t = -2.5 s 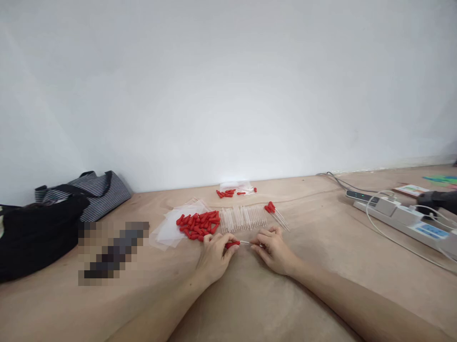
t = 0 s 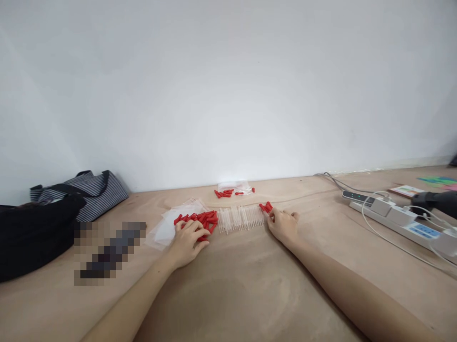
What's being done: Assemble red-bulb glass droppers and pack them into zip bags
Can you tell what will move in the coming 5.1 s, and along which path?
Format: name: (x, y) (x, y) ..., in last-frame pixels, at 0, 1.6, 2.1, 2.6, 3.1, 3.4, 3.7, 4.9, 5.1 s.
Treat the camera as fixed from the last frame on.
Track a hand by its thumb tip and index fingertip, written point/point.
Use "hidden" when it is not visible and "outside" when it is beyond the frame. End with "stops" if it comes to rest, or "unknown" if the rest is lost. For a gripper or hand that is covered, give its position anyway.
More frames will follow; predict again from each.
red rubber bulb: hidden (229, 244) (222, 240) (228, 243) (230, 241) (229, 239) (227, 240) (233, 253) (233, 253)
glass dropper tube: hidden (263, 219) (244, 245) (246, 242) (247, 239) (247, 238) (244, 239) (246, 249) (246, 250)
left hand: (208, 240)/(210, 238) (228, 243)/(230, 245) (225, 243)/(231, 232) (230, 247)/(234, 242) (232, 242)/(234, 243) (231, 240)/(233, 242) (231, 240)/(233, 242) (239, 252)/(239, 257) (239, 253)/(238, 258)
right hand: (271, 217)/(271, 218) (264, 220)/(268, 228) (256, 246)/(254, 240) (252, 242)/(252, 244) (253, 241)/(254, 244) (253, 240)/(253, 244) (251, 244)/(247, 246) (252, 246)/(253, 256) (251, 246)/(253, 258)

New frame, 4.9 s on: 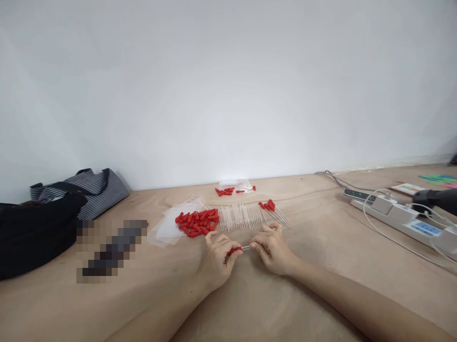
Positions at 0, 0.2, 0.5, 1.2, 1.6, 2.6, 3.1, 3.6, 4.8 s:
red rubber bulb: (234, 251) (235, 251) (235, 252) (230, 247) (271, 202) stops
glass dropper tube: (248, 247) (248, 248) (248, 249) (245, 246) (280, 211) hidden hidden (280, 213) (280, 213)
red rubber bulb: hidden hidden hidden hidden hidden (208, 229) (208, 228) (237, 252) (230, 243)
glass dropper tube: hidden hidden hidden hidden hidden hidden (261, 215) (256, 242) (246, 244)
left hand: (240, 250)/(240, 254) (241, 250)/(240, 255) (241, 252)/(242, 256) (239, 249)/(238, 250) (218, 235)/(217, 228) (214, 231)/(210, 227) (212, 227)/(211, 227) (231, 254)/(235, 252) (233, 244)/(236, 246)
right hand: (254, 244)/(254, 253) (252, 243)/(255, 255) (252, 244)/(253, 257) (251, 246)/(250, 249) (279, 210)/(280, 216) (265, 214)/(269, 220) (266, 214)/(267, 219) (265, 243)/(266, 245) (251, 246)/(250, 251)

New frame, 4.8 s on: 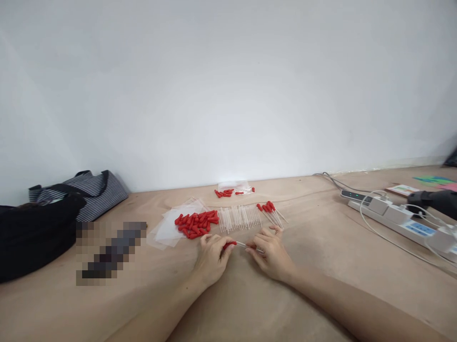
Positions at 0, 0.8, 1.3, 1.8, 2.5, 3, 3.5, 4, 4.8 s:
red rubber bulb: (230, 244) (233, 254) (234, 255) (238, 228) (275, 208) stops
glass dropper tube: (246, 245) (247, 252) (247, 253) (253, 231) (282, 217) stops
red rubber bulb: hidden hidden hidden hidden hidden (203, 232) (215, 242) (230, 256) (229, 246)
glass dropper tube: hidden hidden hidden hidden hidden hidden (257, 215) (254, 244) (248, 243)
left hand: (232, 246)/(235, 247) (238, 255)/(239, 259) (239, 256)/(239, 259) (231, 245)/(229, 232) (206, 233)/(207, 229) (210, 231)/(204, 230) (210, 228)/(212, 229) (228, 258)/(235, 251) (231, 248)/(233, 247)
right hand: (250, 247)/(250, 252) (251, 250)/(249, 256) (248, 251)/(248, 257) (262, 233)/(261, 236) (281, 218)/(282, 223) (261, 217)/(263, 223) (260, 214)/(261, 217) (260, 245)/(263, 247) (253, 244)/(251, 248)

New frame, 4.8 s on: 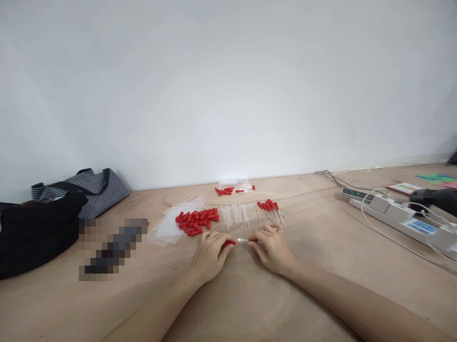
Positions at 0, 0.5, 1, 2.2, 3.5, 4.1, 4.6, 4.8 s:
red rubber bulb: (229, 243) (229, 245) (231, 249) (234, 236) (273, 203) stops
glass dropper tube: (248, 240) (244, 246) (244, 249) (248, 237) (282, 213) hidden hidden hidden
red rubber bulb: hidden hidden hidden hidden hidden hidden (209, 225) (226, 240)
left hand: (231, 245)/(233, 245) (233, 246)/(234, 248) (235, 249)/(235, 254) (230, 241)/(233, 233) (215, 236)/(216, 232) (209, 228)/(205, 226) (208, 229)/(207, 230) (219, 243)/(219, 243)
right hand: (253, 241)/(251, 245) (249, 248)/(244, 250) (252, 249)/(248, 254) (255, 235)/(252, 238) (281, 213)/(283, 213) (259, 216)/(261, 219) (261, 214)/(263, 217) (261, 213)/(263, 219)

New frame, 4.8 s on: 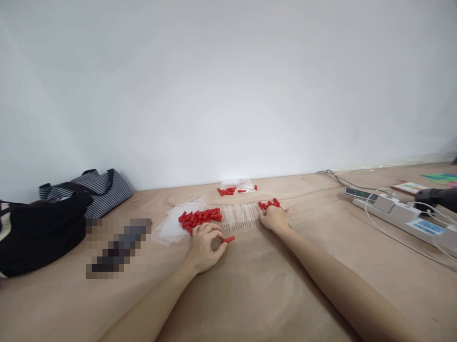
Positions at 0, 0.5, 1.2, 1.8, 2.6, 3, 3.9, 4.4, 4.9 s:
red rubber bulb: (228, 239) (231, 243) (231, 240) (229, 240) (231, 242) (232, 244) (231, 243) (239, 247) (277, 202)
glass dropper tube: (259, 215) (251, 242) (249, 236) (244, 240) (245, 242) (246, 244) (246, 241) (252, 245) (285, 213)
left hand: (222, 242)/(222, 242) (233, 246)/(237, 244) (230, 243)/(233, 242) (234, 241)/(235, 242) (236, 243)/(237, 244) (238, 246)/(238, 245) (241, 251)/(239, 236) (233, 246)/(230, 241) (208, 227)/(207, 224)
right hand: (264, 213)/(265, 219) (264, 241)/(268, 244) (257, 237)/(255, 241) (251, 243)/(248, 246) (254, 243)/(250, 247) (254, 245)/(253, 251) (247, 240)/(247, 249) (253, 245)/(255, 247) (280, 211)/(280, 216)

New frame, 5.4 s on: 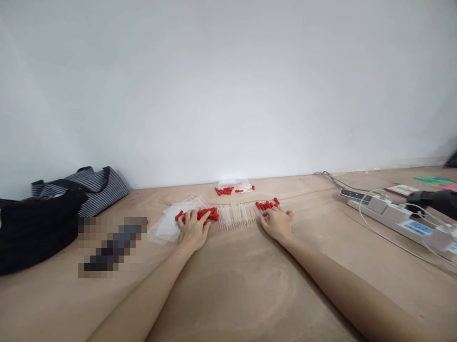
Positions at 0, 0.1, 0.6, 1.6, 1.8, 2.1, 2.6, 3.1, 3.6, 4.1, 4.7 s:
red rubber bulb: hidden hidden (207, 221) (230, 254) (226, 247) (223, 238) (225, 239) (225, 243) (228, 245) (225, 241) (226, 245)
glass dropper tube: hidden hidden hidden (260, 219) (253, 220) (240, 238) (241, 237) (239, 242) stops
left hand: (207, 222)/(209, 213) (207, 221)/(209, 215) (211, 221)/(211, 221) (224, 252)/(235, 254) (228, 249)/(229, 250) (224, 241)/(228, 237) (226, 241)/(230, 239) (230, 243)/(232, 246) (230, 245)/(232, 249) (230, 242)/(231, 244) (232, 244)/(232, 247)
right hand: (264, 215)/(266, 217) (261, 215)/(263, 218) (264, 216)/(263, 218) (263, 219)/(266, 224) (257, 223)/(256, 226) (247, 241)/(241, 241) (246, 240)/(240, 242) (246, 243)/(240, 246) stops

